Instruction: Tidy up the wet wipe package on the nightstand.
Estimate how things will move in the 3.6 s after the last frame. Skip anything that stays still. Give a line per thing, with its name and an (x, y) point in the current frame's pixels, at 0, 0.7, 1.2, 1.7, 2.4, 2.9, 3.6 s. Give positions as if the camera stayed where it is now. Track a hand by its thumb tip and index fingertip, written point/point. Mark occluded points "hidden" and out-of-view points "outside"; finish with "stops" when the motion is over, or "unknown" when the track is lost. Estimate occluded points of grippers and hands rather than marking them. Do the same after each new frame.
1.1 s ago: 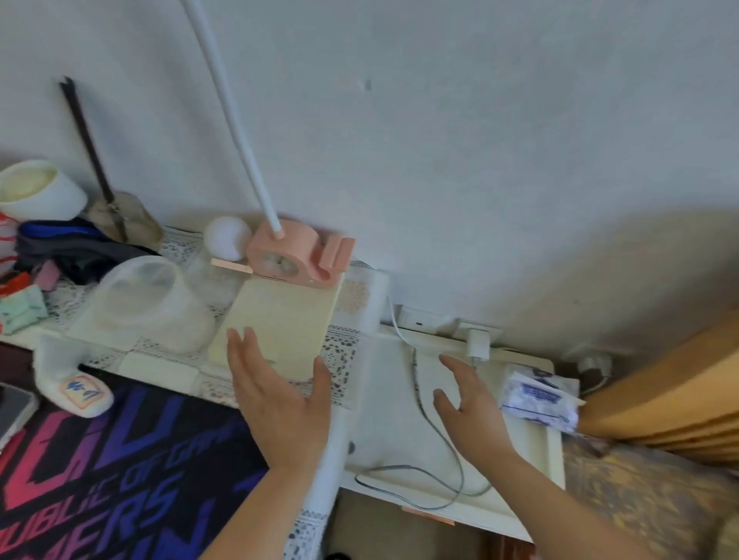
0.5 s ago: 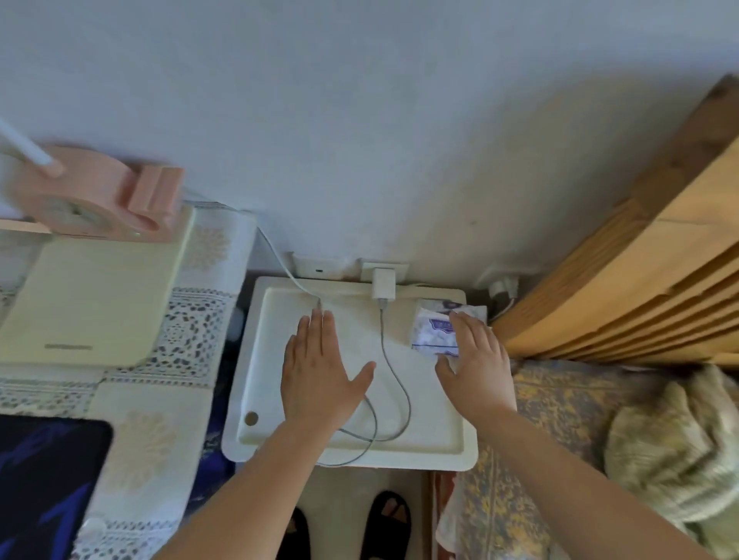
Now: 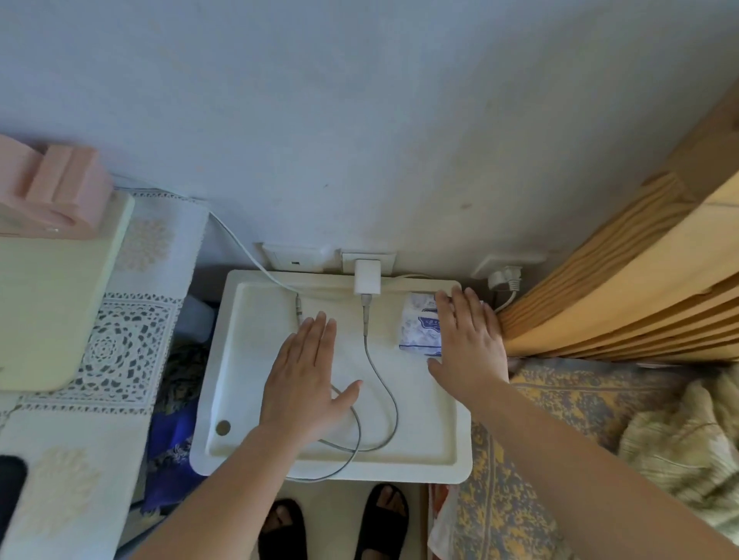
white and purple wet wipe package: (434, 323) (419, 309) (289, 327) (272, 329) (258, 328) (257, 328) (260, 318)
left hand: (360, 377)/(329, 317) (367, 359)/(336, 306) (256, 359)/(260, 344) (254, 332)/(258, 329) (222, 321)/(224, 312) (285, 358)/(259, 323) (284, 349)/(262, 317)
right hand: (433, 351)/(444, 288) (419, 348)/(438, 284) (280, 357)/(318, 299) (260, 392)/(295, 312) (407, 390)/(423, 350) (407, 398)/(421, 359) (401, 388)/(416, 350)

